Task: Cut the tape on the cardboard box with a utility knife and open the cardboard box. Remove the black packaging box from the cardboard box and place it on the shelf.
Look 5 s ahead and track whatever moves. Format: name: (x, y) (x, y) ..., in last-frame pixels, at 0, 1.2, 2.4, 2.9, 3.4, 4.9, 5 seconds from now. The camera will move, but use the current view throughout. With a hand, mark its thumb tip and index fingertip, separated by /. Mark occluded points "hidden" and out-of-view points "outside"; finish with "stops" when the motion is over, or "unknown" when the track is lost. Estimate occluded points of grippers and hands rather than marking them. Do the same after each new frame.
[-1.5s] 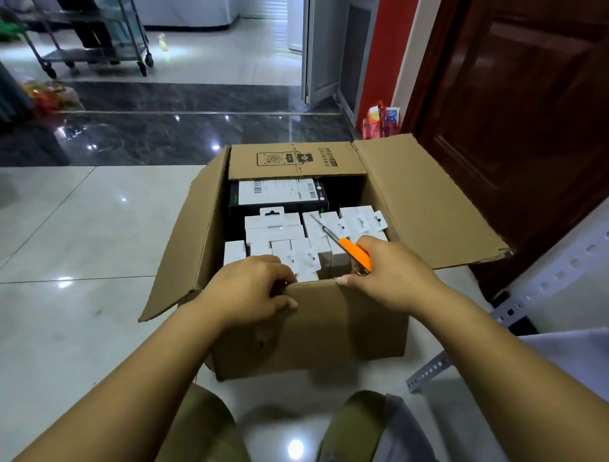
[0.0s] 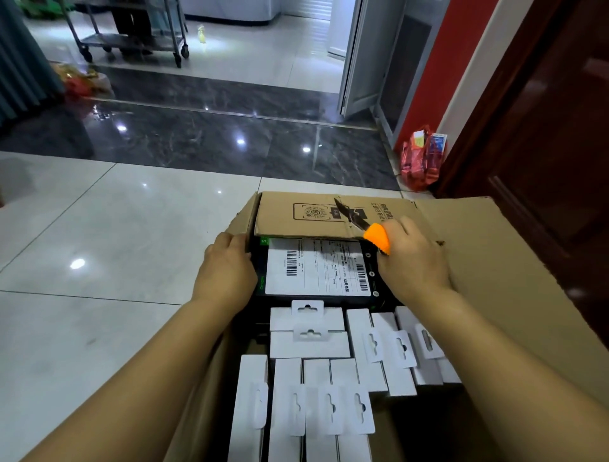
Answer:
orange utility knife: (375, 235) (355, 186) (448, 290) (572, 430) outside hidden hidden
brown cardboard box: (338, 343) (331, 325) (336, 333) stops
left hand: (240, 253)/(242, 242) (248, 234)/(246, 223) (308, 254)/(308, 237) (425, 319)/(422, 301) (569, 387)/(567, 358) outside outside
right hand: (388, 253)/(385, 238) (363, 202)/(360, 200) (427, 253)/(415, 257) (523, 378)/(523, 354) outside unknown

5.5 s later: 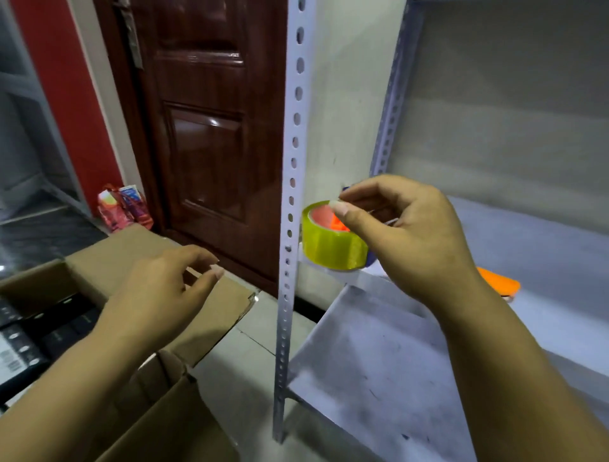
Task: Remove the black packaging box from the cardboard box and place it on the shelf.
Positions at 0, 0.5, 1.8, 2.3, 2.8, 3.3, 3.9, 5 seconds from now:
black packaging box with white label: (13, 358) (13, 358) outside outside outside outside outside outside
left hand: (221, 266)/(222, 260) (39, 346)/(43, 339) outside outside outside outside outside outside
right hand: (334, 202)/(339, 203) (85, 300)/(98, 293) outside outside outside/(7, 314) outside outside/(3, 308) outside

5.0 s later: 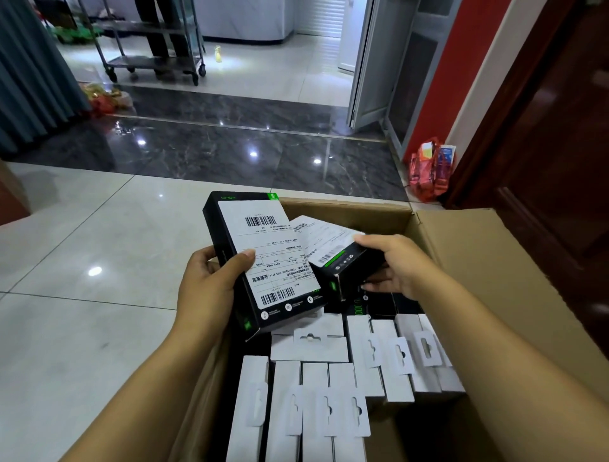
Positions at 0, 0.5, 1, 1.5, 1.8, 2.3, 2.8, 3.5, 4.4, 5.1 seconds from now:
black packaging box with white label: (266, 257) (264, 266) (270, 269) (250, 312) (234, 353) (257, 314) hidden hidden hidden hidden
black packaging box with white label and green stripe: (330, 250) (347, 244) (330, 231) (313, 259) (305, 288) (341, 235) hidden hidden hidden hidden
left hand: (247, 251)/(232, 245) (246, 255)/(228, 246) (266, 245)/(252, 225) (253, 270)/(268, 259) (274, 320)/(270, 283) (292, 237)/(296, 218) unknown
right hand: (350, 240)/(352, 248) (375, 255)/(374, 253) (378, 268)/(361, 261) (355, 316)/(334, 304) (343, 350)/(322, 337) (405, 325)/(391, 309) unknown

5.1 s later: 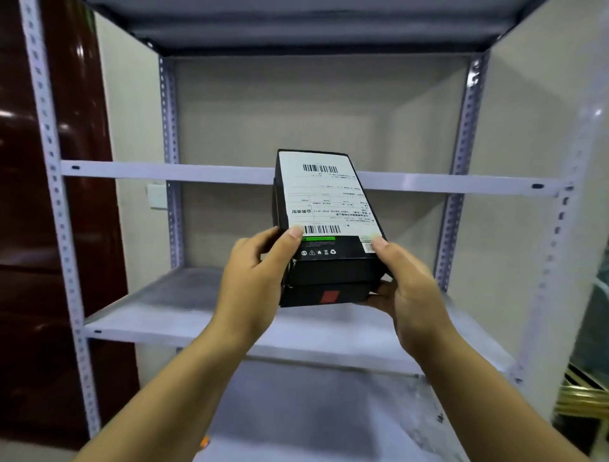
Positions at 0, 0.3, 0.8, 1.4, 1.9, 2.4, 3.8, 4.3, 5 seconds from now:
black packaging box with white label: (325, 293) (348, 245) (384, 194) (403, 157) (423, 161) (428, 162) (410, 165) (406, 165) (410, 162)
black packaging box with white label and green stripe: (325, 208) (356, 155) (385, 132) (407, 123) (428, 133) (432, 136) (412, 145) (406, 146) (413, 143)
left hand: (299, 227)/(316, 227) (326, 175)/(338, 183) (357, 119)/(364, 162) (394, 118)/(384, 148) (414, 143)/(402, 155) (407, 146)/(397, 137) (369, 155)/(393, 157) (368, 166)/(389, 159) (400, 143)/(403, 137)
right hand: (374, 237)/(349, 236) (405, 191)/(380, 190) (422, 121)/(396, 148) (422, 113)/(417, 145) (435, 140)/(439, 152) (456, 145)/(467, 126) (449, 157)/(415, 159) (442, 159)/(409, 160) (430, 145)/(422, 142)

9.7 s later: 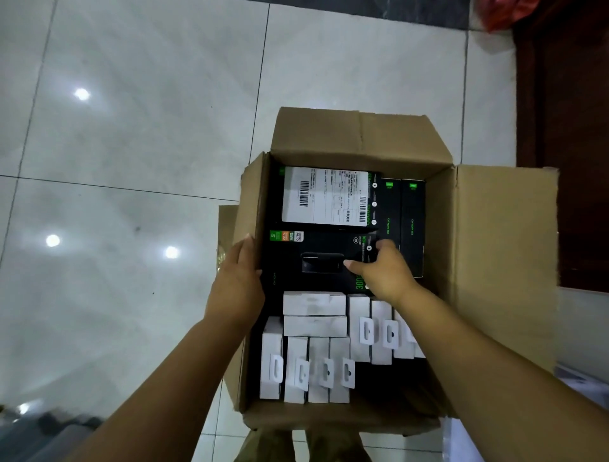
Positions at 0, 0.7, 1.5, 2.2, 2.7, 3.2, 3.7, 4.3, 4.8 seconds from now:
black packaging box with green print: (321, 261) (318, 266) (339, 265) (266, 264) (261, 247) (260, 247) (252, 250) (256, 264) (241, 269)
black packaging box with white label: (328, 197) (328, 197) (328, 197) (328, 197) (328, 197) (327, 200) (331, 223) (360, 242) (304, 256)
left hand: (256, 270)/(250, 234) (257, 276)/(252, 238) (294, 281)/(296, 299) (249, 271)/(221, 233) (255, 257)/(238, 233) (254, 260)/(229, 234) (249, 272)/(218, 247) (245, 270)/(223, 241) (236, 270)/(234, 241)
right hand: (347, 262)/(373, 247) (345, 256)/(365, 248) (392, 295)/(405, 271) (355, 281)/(361, 267) (359, 227)/(387, 216) (360, 206)/(378, 216) (347, 248)/(379, 211) (375, 309)/(373, 265) (321, 328)/(329, 284)

